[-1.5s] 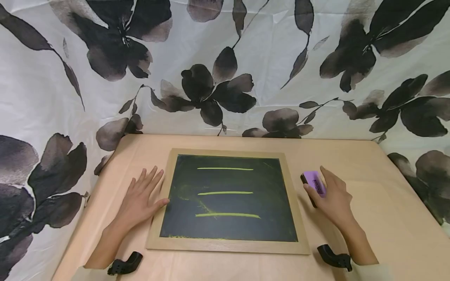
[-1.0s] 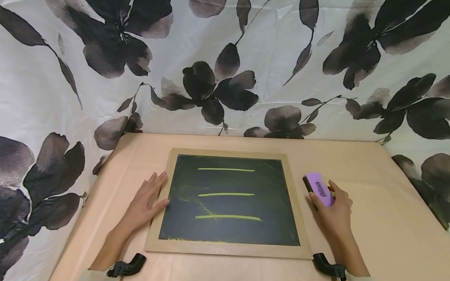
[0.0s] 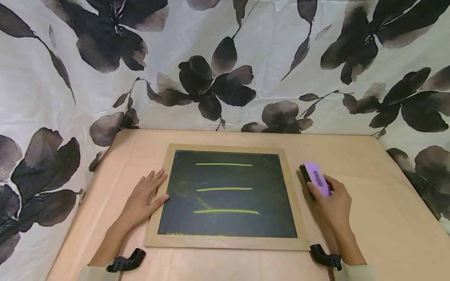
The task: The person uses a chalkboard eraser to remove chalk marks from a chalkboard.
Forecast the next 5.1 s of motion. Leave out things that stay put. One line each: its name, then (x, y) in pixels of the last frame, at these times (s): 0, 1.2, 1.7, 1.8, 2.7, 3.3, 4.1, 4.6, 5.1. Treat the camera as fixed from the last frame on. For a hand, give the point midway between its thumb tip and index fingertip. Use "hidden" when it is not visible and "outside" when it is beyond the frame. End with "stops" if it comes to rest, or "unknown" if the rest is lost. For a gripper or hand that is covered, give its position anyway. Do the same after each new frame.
purple chalkboard eraser: (315, 180) (270, 163) (258, 159) (255, 159) (223, 158) (194, 163) (223, 164) (261, 165) (262, 164)
right hand: (323, 181) (277, 165) (264, 161) (261, 161) (228, 160) (201, 166) (231, 167) (268, 169) (268, 166)

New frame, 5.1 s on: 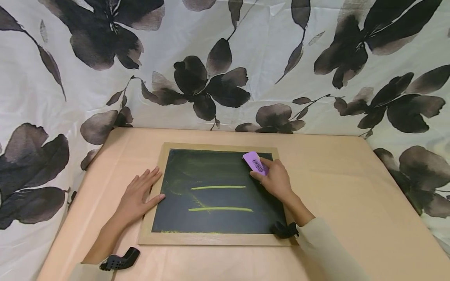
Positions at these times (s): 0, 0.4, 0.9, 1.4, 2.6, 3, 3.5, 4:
purple chalkboard eraser: (255, 164) (243, 161) (224, 160) (195, 161) (254, 156) (263, 172) (255, 175) (233, 175)
right hand: (261, 166) (249, 163) (229, 161) (200, 162) (260, 159) (269, 174) (261, 178) (238, 177)

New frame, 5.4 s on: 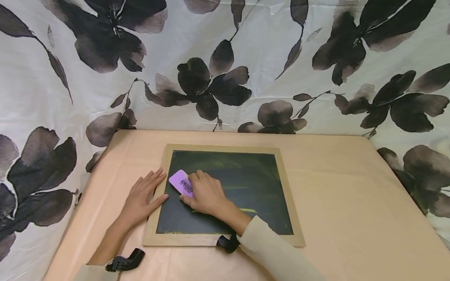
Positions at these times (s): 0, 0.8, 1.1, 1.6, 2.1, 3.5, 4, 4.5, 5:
purple chalkboard eraser: (184, 184) (237, 163) (255, 162) (263, 168) (242, 175) (189, 183) (248, 167) (264, 178) (264, 193)
right hand: (190, 189) (242, 167) (261, 166) (269, 171) (248, 178) (197, 186) (254, 171) (271, 181) (270, 198)

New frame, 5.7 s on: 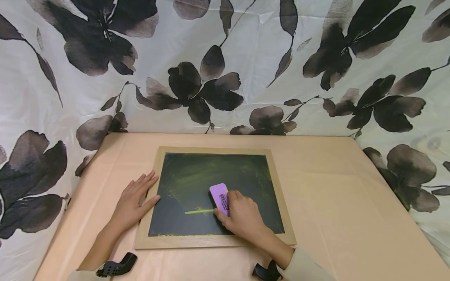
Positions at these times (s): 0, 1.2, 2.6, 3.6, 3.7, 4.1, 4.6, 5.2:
purple chalkboard eraser: (221, 201) (191, 200) (262, 199) (230, 203) (226, 203) (219, 202) (237, 203) (263, 197)
right hand: (228, 207) (196, 205) (267, 205) (236, 211) (232, 211) (225, 210) (243, 208) (269, 201)

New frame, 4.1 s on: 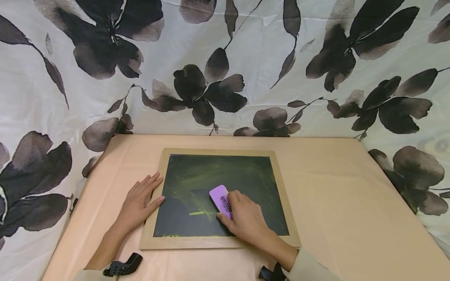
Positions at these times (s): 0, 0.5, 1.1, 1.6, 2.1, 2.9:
purple chalkboard eraser: (222, 202) (240, 204) (267, 198) (257, 196) (219, 196) (188, 220)
right hand: (229, 210) (246, 208) (273, 202) (264, 201) (226, 202) (194, 223)

